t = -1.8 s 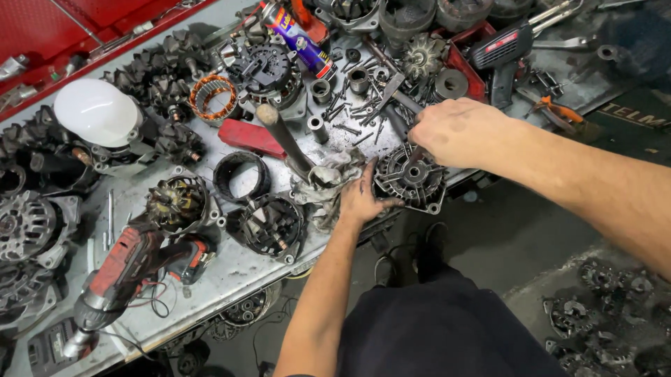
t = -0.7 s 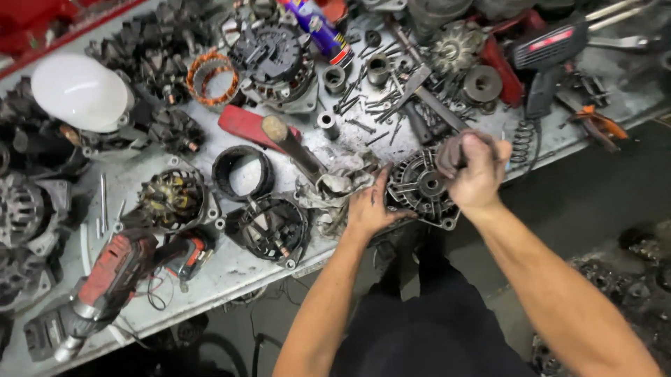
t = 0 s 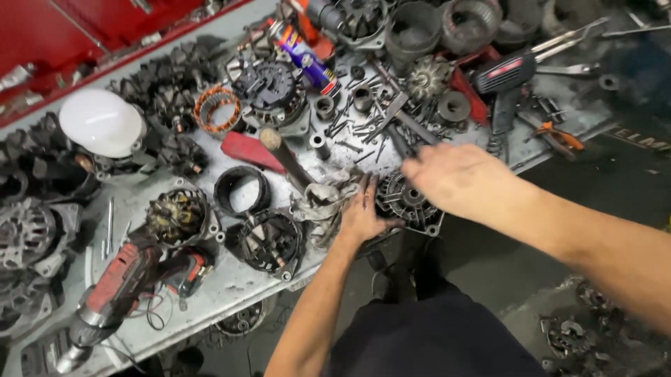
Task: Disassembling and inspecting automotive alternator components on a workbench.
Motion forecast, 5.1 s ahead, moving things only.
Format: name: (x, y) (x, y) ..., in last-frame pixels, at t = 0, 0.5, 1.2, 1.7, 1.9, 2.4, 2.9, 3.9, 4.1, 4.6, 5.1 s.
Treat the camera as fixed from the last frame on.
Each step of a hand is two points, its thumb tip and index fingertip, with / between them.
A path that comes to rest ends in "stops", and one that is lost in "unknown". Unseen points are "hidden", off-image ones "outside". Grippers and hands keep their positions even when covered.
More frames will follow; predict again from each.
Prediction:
long screwdriver: hidden hidden (405, 165) (404, 171) (403, 168) (405, 176) (408, 181) (405, 180) (407, 180) (411, 176) (440, 151)
left hand: (405, 224)/(377, 175) (414, 196)/(399, 171) (421, 184)/(402, 146) (409, 183)/(401, 149) (417, 179)/(404, 143) (412, 185)/(405, 160) (417, 191)/(412, 165) (408, 193)/(406, 168) (408, 193)/(406, 167) (408, 191)/(405, 175) (395, 200)/(386, 173)
right hand: (418, 172)/(422, 171) (417, 181)/(420, 171) (415, 168)/(424, 152) (417, 167)/(418, 159) (419, 166)/(426, 155) (417, 185)/(416, 154) (420, 176)/(415, 158) (416, 179)/(416, 157) (409, 183)/(419, 146) (426, 173)/(405, 152) (432, 161)/(428, 142)

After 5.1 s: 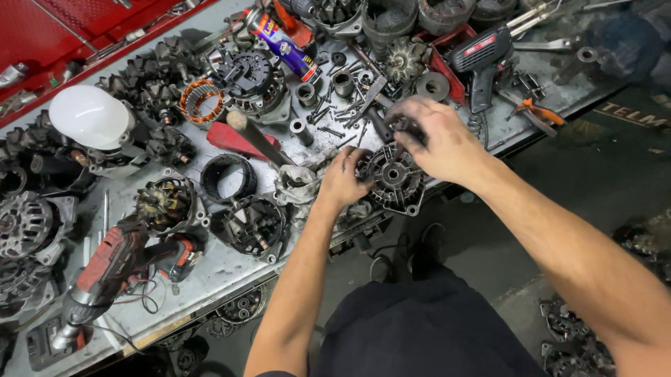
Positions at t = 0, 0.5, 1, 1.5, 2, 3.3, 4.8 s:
long screwdriver: (405, 126) (412, 126) (391, 139) (389, 148) (392, 141) (413, 151) (391, 171)
left hand: (375, 181)/(367, 155) (388, 188)/(383, 160) (394, 159)/(387, 141) (394, 158)/(387, 148) (411, 149)/(395, 135) (411, 183)/(406, 166) (409, 185)/(405, 178)
right hand: (398, 137)/(393, 117) (404, 132)/(401, 118) (394, 126)/(408, 110) (390, 136)/(388, 112) (401, 134)/(390, 125) (412, 160)/(413, 141) (404, 161)/(411, 154)

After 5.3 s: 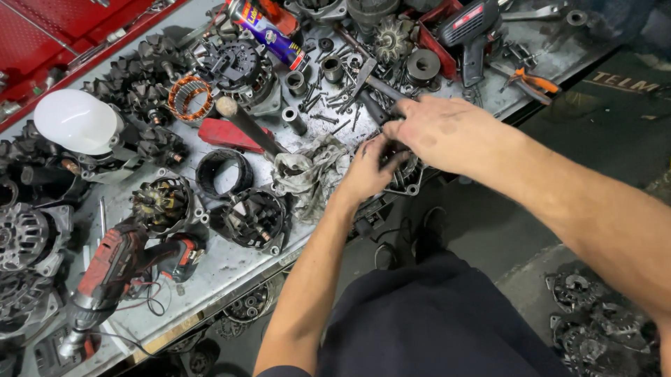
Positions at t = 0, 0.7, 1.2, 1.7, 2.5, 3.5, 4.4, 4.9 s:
long screwdriver: (392, 147) (399, 144) (406, 134) (408, 133) (400, 129) (403, 117) (402, 139) (398, 142)
left hand: (410, 158)/(402, 146) (411, 163)/(399, 139) (411, 148)/(410, 132) (413, 147)/(411, 136) (411, 149)/(399, 129) (413, 135)/(403, 113) (411, 163)/(403, 136) (419, 165)/(404, 149)
right hand: (410, 135)/(403, 136) (412, 139)/(411, 131) (417, 118)/(423, 111) (423, 115)/(424, 120) (409, 125)/(415, 103) (405, 126)/(420, 95) (410, 133)/(419, 110) (421, 144)/(413, 132)

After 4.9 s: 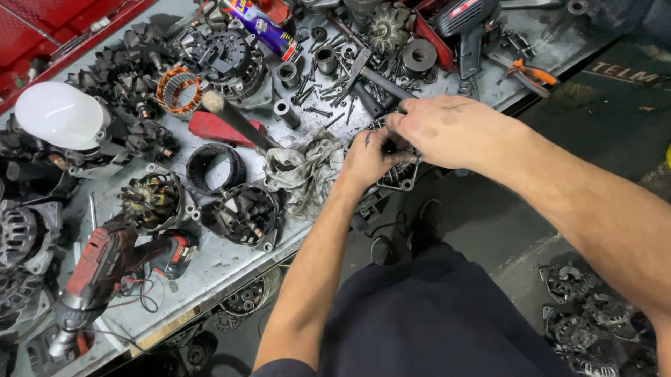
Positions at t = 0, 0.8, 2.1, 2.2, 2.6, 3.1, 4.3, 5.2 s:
ribbed aluminium alternator housing: (396, 167) (396, 167) (386, 154) (386, 155) (385, 159) (328, 58) (345, 10) (318, 9)
long screwdriver: (392, 138) (385, 145) (517, 190) (530, 194) (511, 202) (539, 202) (510, 209) (504, 198)
left hand: (414, 162)/(399, 144) (402, 154)/(394, 140) (415, 198)/(412, 191) (412, 195)/(410, 190) (416, 195)/(404, 185) (348, 113)/(330, 101) (310, 39)/(311, 27) (303, 26)/(297, 18)
right hand: (415, 141)/(407, 128) (401, 141)/(398, 135) (568, 200)/(557, 192) (576, 208)/(560, 205) (548, 213)/(537, 206) (575, 212)/(564, 208) (541, 222)/(532, 218) (530, 217)/(524, 216)

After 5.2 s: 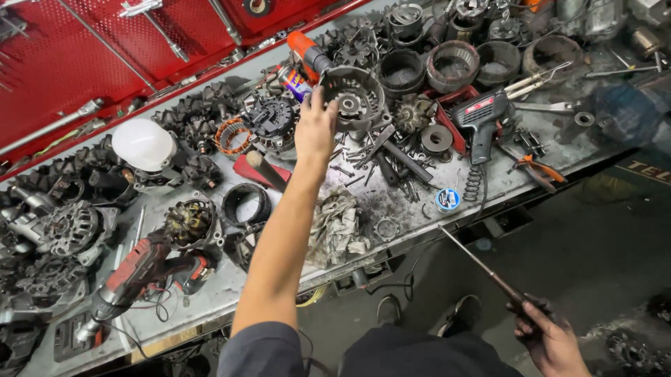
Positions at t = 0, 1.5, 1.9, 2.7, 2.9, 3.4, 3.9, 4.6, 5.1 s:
ribbed aluminium alternator housing: (350, 99) (350, 299) (356, 279) (395, 224) (396, 223) (398, 223) (398, 223) (398, 223) hidden
long screwdriver: (501, 283) (381, 191) (381, 191) (381, 191) (381, 191) (381, 191) (381, 191) hidden hidden
metal bearing retainer ring: (387, 228) (387, 228) (423, 241) (471, 280) (474, 276) (434, 279) (344, 297) (473, 286) (666, 302)
left hand: (335, 111)/(332, 104) (349, 361)/(344, 330) (354, 335)/(350, 304) (407, 264)/(403, 257) (416, 254)/(416, 253) (392, 284)/(418, 280) (336, 319)/(348, 278) (458, 297)/(455, 275) (665, 314)/(653, 305)
right hand: (531, 308)/(526, 306) (402, 252)/(397, 224) (422, 241)/(426, 235) (495, 293)/(494, 291) (500, 290)/(497, 288) (462, 285)/(455, 283) (380, 295)/(372, 298) outside outside

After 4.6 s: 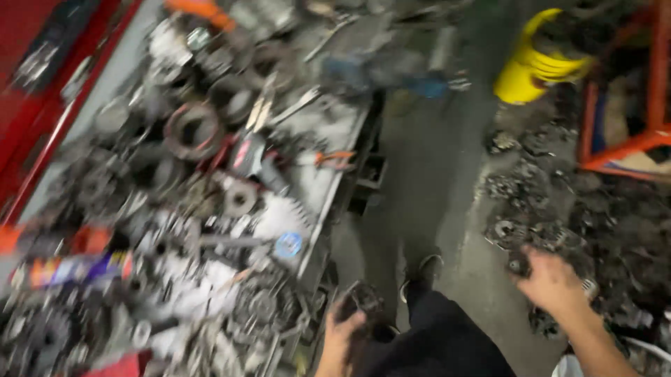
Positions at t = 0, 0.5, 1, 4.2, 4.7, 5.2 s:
metal bearing retainer ring: (362, 302) (456, 208) (496, 81) hidden hidden outside
left hand: (361, 321)/(349, 297) (471, 207)/(464, 200) (513, 89)/(507, 79) unknown
right hand: (512, 278)/(526, 250) (538, 255)/(547, 234) (550, 183)/(555, 172) outside unknown

